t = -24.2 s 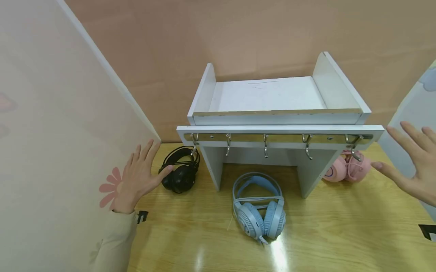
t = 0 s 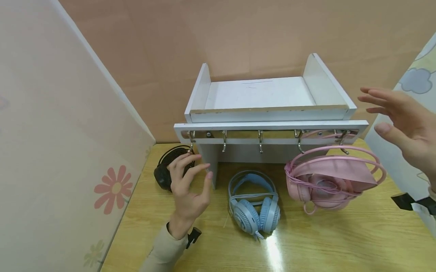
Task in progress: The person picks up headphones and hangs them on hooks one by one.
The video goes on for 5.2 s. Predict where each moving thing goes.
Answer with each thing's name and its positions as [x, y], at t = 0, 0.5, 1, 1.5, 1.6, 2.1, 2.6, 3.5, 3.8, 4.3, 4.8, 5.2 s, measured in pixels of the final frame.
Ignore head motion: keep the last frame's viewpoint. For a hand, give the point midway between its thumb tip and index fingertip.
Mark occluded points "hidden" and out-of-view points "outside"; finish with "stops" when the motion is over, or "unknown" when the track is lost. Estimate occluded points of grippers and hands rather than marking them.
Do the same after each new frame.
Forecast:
light blue headphones: [254, 204] [254, 204] [254, 204] [254, 204] [254, 204] [253, 204] [251, 204] [249, 209] [247, 212] [248, 209] stops

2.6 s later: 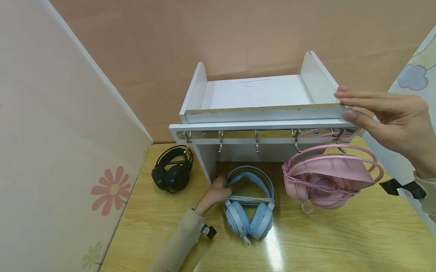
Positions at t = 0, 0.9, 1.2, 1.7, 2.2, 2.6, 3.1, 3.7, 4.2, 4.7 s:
light blue headphones: [249, 204] [246, 209] [244, 213] [245, 209] [247, 209] [248, 208] [248, 207] [250, 205] [253, 203] [256, 198]
left hand: [234, 181] [242, 188] [243, 194] [238, 197] [241, 193] [240, 193] [238, 194] [240, 190] [243, 187] [246, 183]

